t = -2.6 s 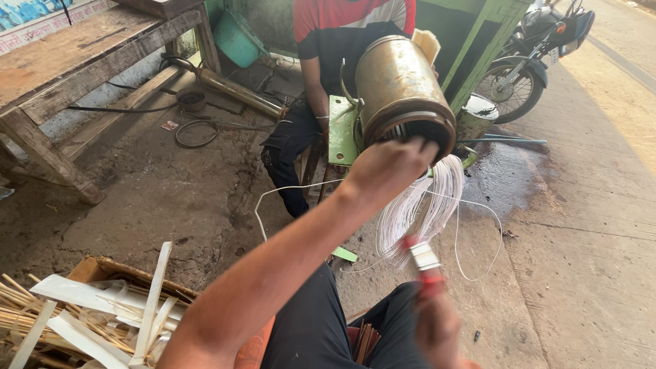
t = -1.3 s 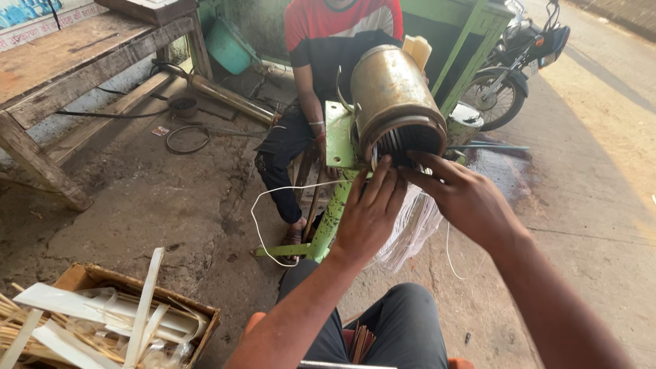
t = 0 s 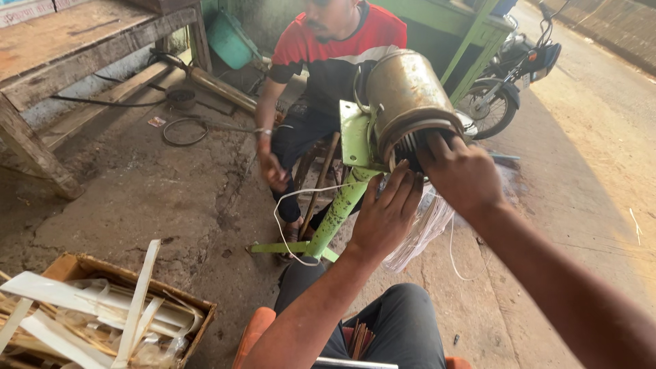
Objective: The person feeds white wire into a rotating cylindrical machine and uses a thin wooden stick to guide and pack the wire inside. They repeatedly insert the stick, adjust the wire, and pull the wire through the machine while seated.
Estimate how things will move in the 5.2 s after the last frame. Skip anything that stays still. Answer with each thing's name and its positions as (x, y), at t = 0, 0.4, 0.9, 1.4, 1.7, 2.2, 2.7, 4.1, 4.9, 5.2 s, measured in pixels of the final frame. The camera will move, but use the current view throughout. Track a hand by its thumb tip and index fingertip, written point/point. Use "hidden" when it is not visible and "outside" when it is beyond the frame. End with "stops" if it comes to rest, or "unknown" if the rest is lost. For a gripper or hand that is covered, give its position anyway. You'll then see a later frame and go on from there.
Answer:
cylindrical metal motor stator: (412, 111) (412, 111) (412, 111) (412, 111) (412, 111) (412, 111) (412, 111) (419, 115) (414, 119) (429, 121)
short thin dark stick: hidden hidden hidden hidden hidden hidden (515, 321) (478, 339) (500, 341) (499, 280)
left hand: (415, 202)/(415, 178) (417, 204)/(416, 178) (416, 203)/(417, 178) (414, 205)/(412, 175) (413, 208)/(412, 176) (413, 213)/(415, 180) (430, 217)/(423, 185) (364, 135)/(350, 134) (373, 162)/(361, 154) (437, 209)/(426, 170)
right hand: (436, 156)/(431, 142) (446, 154)/(440, 156) (436, 158)/(429, 144) (426, 143)/(428, 144) (424, 140)/(423, 136) (537, 199)/(543, 204) (537, 306)/(553, 296) (480, 354)/(482, 338) (478, 335)/(477, 327) (502, 292)/(512, 286)

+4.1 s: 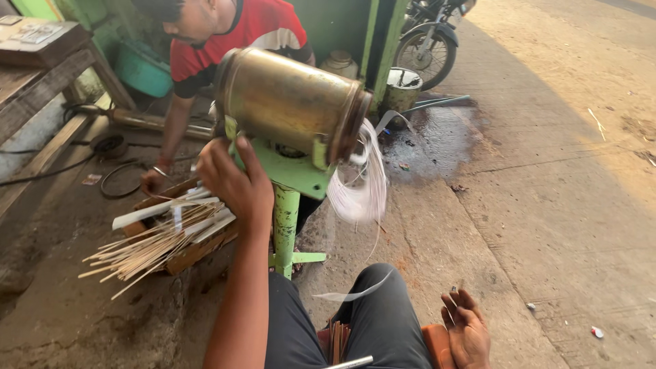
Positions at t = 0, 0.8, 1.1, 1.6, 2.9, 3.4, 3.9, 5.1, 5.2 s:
short thin dark stick: (456, 293) (463, 296) (417, 251) (331, 210) hidden hidden hidden hidden hidden
left hand: (240, 144)/(236, 145) (263, 169)/(250, 164) (340, 197)/(313, 161) (260, 149)/(211, 118) (246, 150)/(232, 107) (254, 152)/(230, 108) (250, 152)/(230, 111) (284, 278)/(280, 270) (286, 278)/(281, 272)
right hand: (461, 308)/(460, 291) (442, 297)/(440, 289) (424, 262)/(431, 253) (324, 213)/(333, 211) (264, 144)/(273, 146) (266, 146)/(271, 131) (262, 147)/(269, 142) (345, 323)/(345, 320) (343, 323)/(345, 319)

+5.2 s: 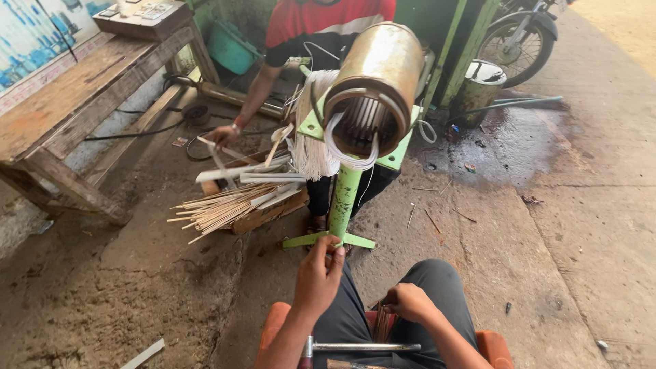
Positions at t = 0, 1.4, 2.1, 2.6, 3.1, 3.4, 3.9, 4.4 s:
short thin dark stick: hidden hidden hidden hidden (427, 154) (422, 148) (419, 136) hidden
left hand: (345, 249)/(341, 243) (351, 234)/(346, 227) (363, 168)/(348, 155) (424, 161)/(403, 156) (399, 173)/(400, 153) (375, 170)/(387, 152) (376, 158)/(389, 146) (376, 153)/(376, 148)
right hand: (387, 308)/(389, 305) (410, 281)/(407, 280) (392, 316)/(382, 302) (418, 290)/(414, 274) (408, 178)/(407, 153) (410, 166)/(405, 148) (420, 165)/(413, 145) (422, 169)/(414, 149)

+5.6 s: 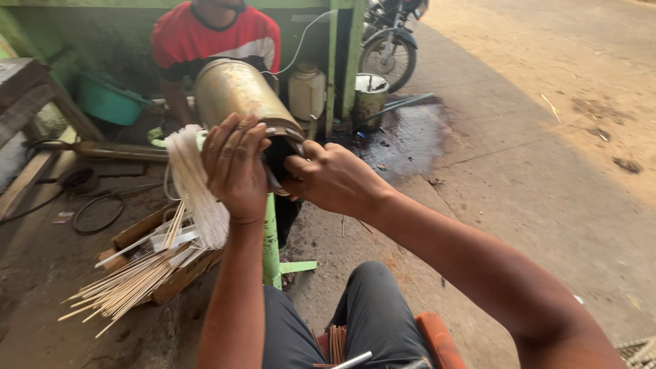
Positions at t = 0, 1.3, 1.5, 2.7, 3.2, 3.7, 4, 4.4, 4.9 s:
cylindrical metal motor stator: (249, 115) (271, 136) stops
long thin wooden stick: hidden hidden hidden hidden hidden (296, 326) (338, 330) (421, 273) (418, 261)
left hand: (265, 133)/(263, 128) (117, 332)/(113, 328) outside/(118, 367) unknown
right hand: (296, 192)/(285, 188) (399, 291)/(407, 277) (400, 292)/(408, 283) (394, 272)/(401, 282) (418, 286)/(423, 297) (326, 317)/(322, 299) (305, 326)/(300, 317) (361, 234)/(368, 234) (347, 226)/(352, 224)

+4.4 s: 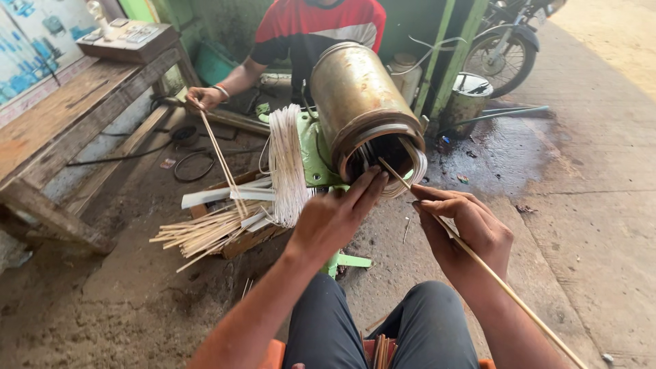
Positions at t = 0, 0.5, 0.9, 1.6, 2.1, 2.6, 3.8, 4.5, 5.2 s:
long thin wooden stick: (482, 264) (480, 252) (485, 228) (439, 267) (434, 288) (420, 298) (474, 234) (572, 244) hidden
left hand: (364, 196)/(383, 176) (375, 192)/(376, 182) (375, 189)/(372, 181) (374, 196)/(373, 183) (415, 119)/(408, 98) (426, 114)/(410, 124) (430, 118)/(417, 127) (409, 132)/(413, 114) (395, 158)/(383, 126)
right hand: (421, 209)/(430, 210) (407, 199)/(413, 197) (406, 190)/(413, 186) (392, 204)/(393, 196) (378, 201)/(379, 187) (374, 196)/(377, 177) (384, 170)/(384, 166) (478, 242)/(467, 242) (424, 288)/(422, 268)

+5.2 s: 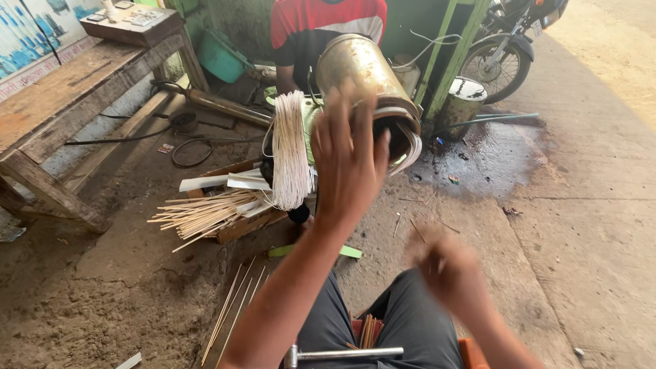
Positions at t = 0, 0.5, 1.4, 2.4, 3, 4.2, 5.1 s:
cylindrical metal motor stator: (369, 94) (371, 84) (339, 95) (350, 87) (363, 100) stops
coiled white wire: (291, 150) (291, 150) (291, 150) (291, 150) (291, 150) (402, 210) (444, 175)
left hand: (391, 136)/(380, 103) (386, 102)/(401, 77) (324, 38)/(335, 9) (388, 104)/(393, 110) (367, 170)/(369, 159) (364, 226)/(364, 213) (391, 280)/(394, 266)
right hand: (416, 264)/(415, 245) (406, 147)/(410, 130) (472, 208)/(464, 187) (383, 126)/(393, 89) (395, 170)/(388, 153) (434, 193)/(421, 189) (476, 111)/(471, 120)

